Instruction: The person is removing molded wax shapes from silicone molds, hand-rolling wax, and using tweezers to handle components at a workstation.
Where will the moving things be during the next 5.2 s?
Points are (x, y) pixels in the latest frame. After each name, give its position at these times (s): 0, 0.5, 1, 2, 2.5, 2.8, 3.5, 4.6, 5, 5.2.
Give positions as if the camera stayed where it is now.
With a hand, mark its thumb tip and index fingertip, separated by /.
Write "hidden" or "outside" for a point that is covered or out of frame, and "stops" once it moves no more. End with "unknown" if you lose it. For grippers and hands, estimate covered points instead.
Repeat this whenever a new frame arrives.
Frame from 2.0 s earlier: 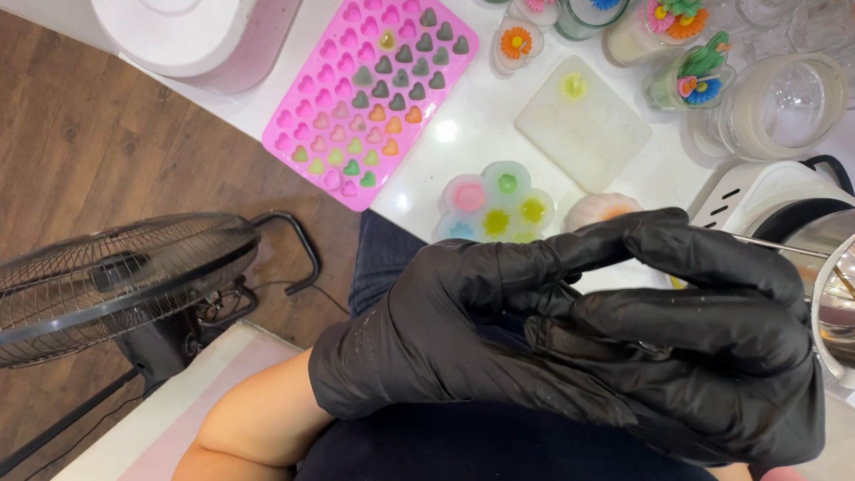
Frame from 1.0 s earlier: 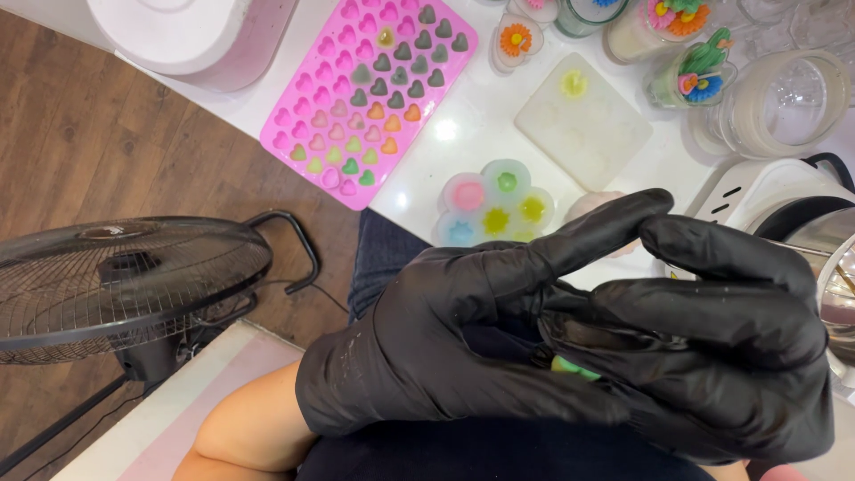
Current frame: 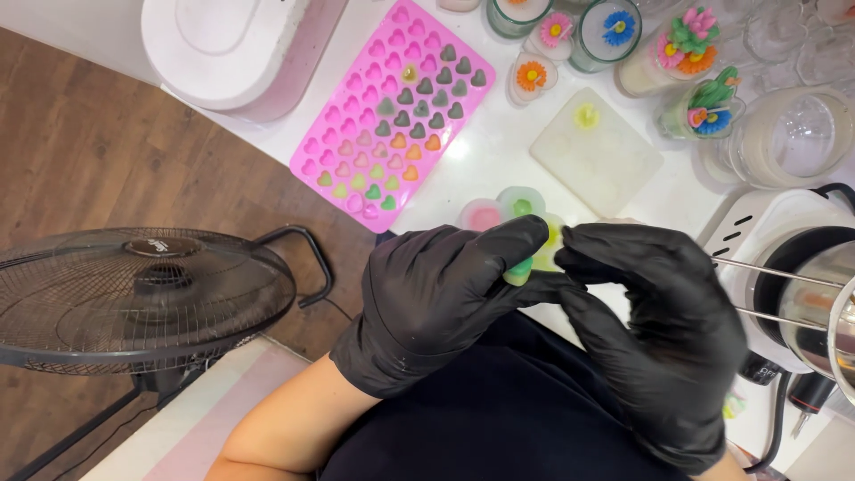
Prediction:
small green wax piece: (518, 271) (546, 276) (572, 281) (564, 291) (566, 292) (567, 293) (569, 285) (572, 330) (567, 355) (571, 357)
left hand: (547, 281)/(528, 221) (529, 279)/(573, 214) (550, 272)/(556, 245) (551, 305)/(592, 227) (539, 293)/(545, 266) (552, 287)/(588, 245) (577, 299)/(587, 239) (558, 328)/(586, 289) (571, 337)/(598, 308) (563, 341)/(596, 318)
right hand: (562, 295)/(592, 240) (575, 281)/(568, 234) (606, 267)/(593, 222) (575, 303)/(589, 269) (584, 291)/(584, 252) (572, 285)/(570, 237) (614, 265)/(584, 259) (542, 379)/(562, 299) (546, 383)/(551, 304) (550, 377)/(565, 316)

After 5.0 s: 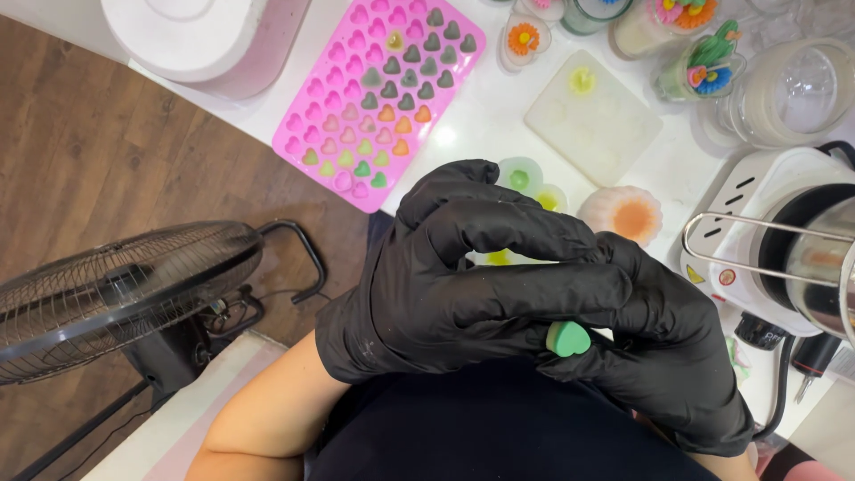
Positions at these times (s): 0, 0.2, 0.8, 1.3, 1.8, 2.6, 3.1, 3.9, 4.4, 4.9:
small green wax piece: (568, 339) (571, 341) hidden hidden hidden (628, 392) (630, 378) (634, 355) (651, 389) (613, 411)
left hand: (572, 320)/(599, 288) (563, 325)/(596, 299) (557, 374)/(613, 384) (580, 399)/(615, 377) (603, 397)/(648, 373) (624, 399)/(672, 389) (619, 409)/(663, 391) (648, 388)/(644, 364) (635, 399)/(639, 383) (604, 435)/(600, 411)
right hand: (547, 369)/(549, 289) (550, 363)/(563, 301) (568, 403)/(585, 362) (575, 409)/(598, 380) (583, 406)/(597, 369) (592, 407)/(610, 367) (583, 404)/(601, 374) (628, 359)/(679, 349) (612, 388)/(632, 355) (626, 441)/(610, 391)

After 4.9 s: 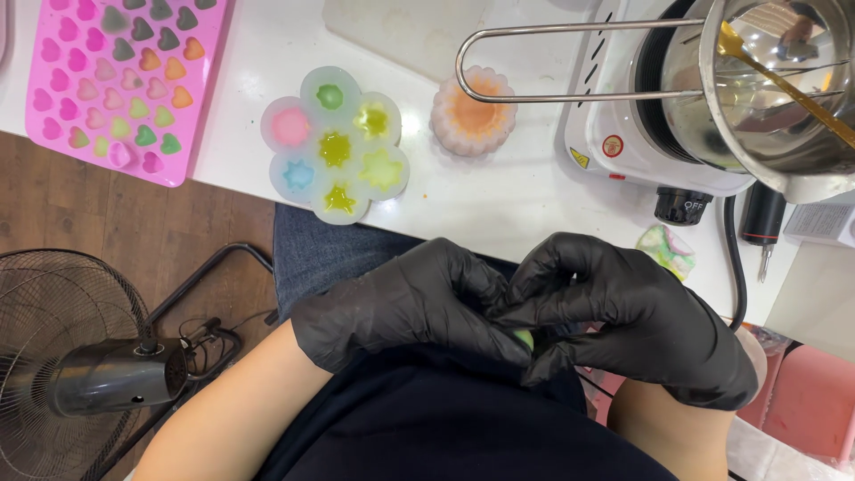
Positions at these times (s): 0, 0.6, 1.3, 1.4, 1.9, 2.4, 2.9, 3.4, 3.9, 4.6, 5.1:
small green wax piece: (524, 338) (528, 307) (534, 270) (519, 284) (505, 263) hidden hidden hidden hidden hidden hidden
left hand: (510, 365)/(517, 343) (520, 299)/(532, 292) (524, 243)/(553, 235) (462, 162)/(563, 185) (488, 154)/(595, 173) (462, 209)/(522, 178) (489, 201)/(558, 167) (550, 240)/(570, 164) (514, 188)/(595, 164) (516, 198)/(608, 174) (494, 161)/(613, 173)
right hand: (549, 367)/(512, 317) (532, 311)/(521, 259) (516, 286)/(564, 250) (506, 306)/(528, 248) (656, 313)/(618, 197) (425, 379)/(381, 254) (446, 281)/(434, 175) (446, 260)/(435, 144) (405, 315)/(379, 221) (398, 311)/(357, 214) (418, 351)/(407, 258)

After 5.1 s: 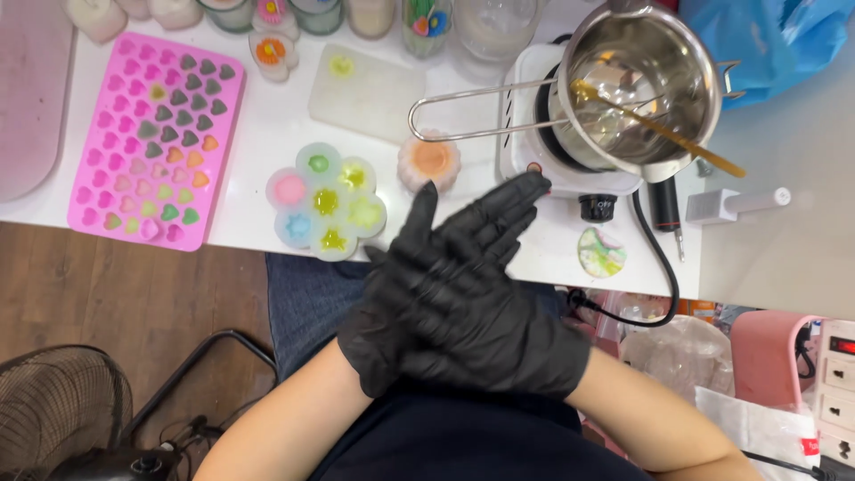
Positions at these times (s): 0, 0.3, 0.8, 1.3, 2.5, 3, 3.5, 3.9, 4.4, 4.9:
left hand: (431, 190)/(520, 183) (426, 184)/(522, 174) (419, 172)/(512, 163) (472, 231)/(515, 180) (457, 219)/(508, 197) (457, 212)/(499, 183) (460, 228)/(508, 198) (478, 213)/(509, 170) (469, 207)/(528, 192) (452, 229)/(475, 154)
right hand: (405, 357)/(380, 276) (385, 292)/(331, 202) (371, 390)/(310, 300) (420, 304)/(381, 219) (437, 242)/(371, 223) (421, 300)/(380, 243) (414, 305)/(382, 237) (443, 253)/(425, 179) (384, 348)/(350, 262) (419, 302)/(398, 222)

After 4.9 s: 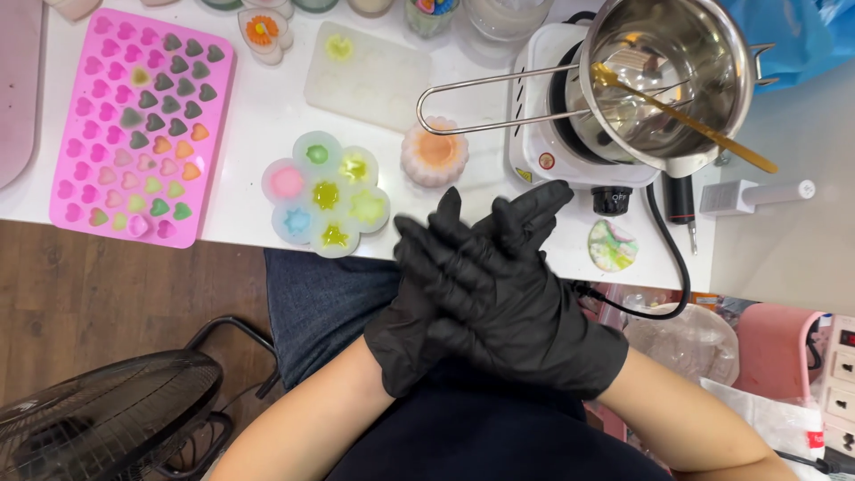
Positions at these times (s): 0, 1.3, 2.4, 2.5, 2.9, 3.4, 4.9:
small green wax piece: hidden (477, 283) (516, 268) (529, 264) (538, 265) (547, 288) hidden
left hand: (458, 251)/(484, 170) (448, 194)/(543, 194) (445, 193)/(538, 176) (447, 198)/(532, 174) (547, 284)/(555, 220) (525, 290)/(548, 251) (524, 313)/(556, 269)
right hand: (422, 325)/(401, 241) (563, 226)/(544, 164) (503, 283)/(507, 249) (525, 271)/(521, 245) (574, 264)/(550, 243) (527, 314)/(525, 284) (537, 329)/(517, 278)

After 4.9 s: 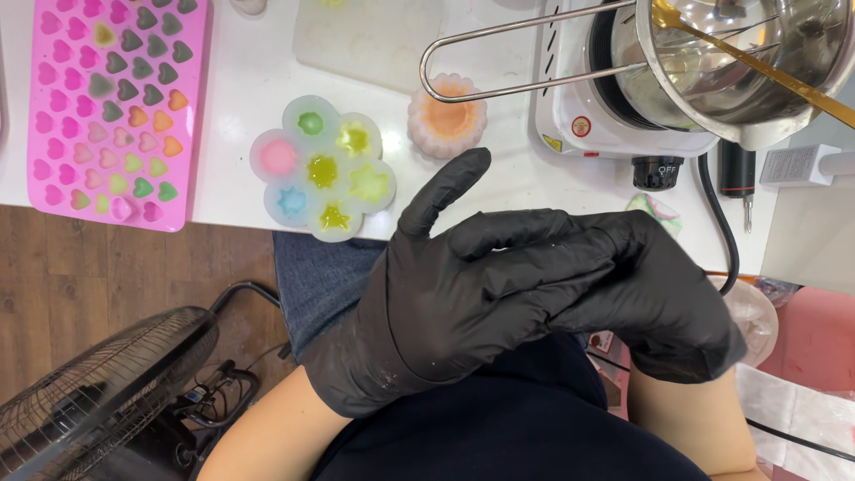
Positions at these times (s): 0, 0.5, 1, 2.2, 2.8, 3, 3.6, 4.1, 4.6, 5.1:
left hand: (545, 312)/(589, 263) (544, 307)/(587, 269) (539, 307)/(580, 274) (537, 304)/(575, 262) (538, 333)/(588, 292) (524, 330)/(585, 306) (510, 337)/(544, 291) (526, 308)/(583, 261) (539, 293)/(568, 259) (536, 307)/(565, 264)
right hand: (557, 320)/(536, 260) (554, 318)/(535, 271) (542, 300)/(535, 252) (525, 304)/(513, 254) (548, 307)/(534, 249) (537, 339)/(517, 272) (515, 336)/(519, 300) (538, 322)/(511, 263) (541, 313)/(525, 246) (530, 306)/(528, 258)

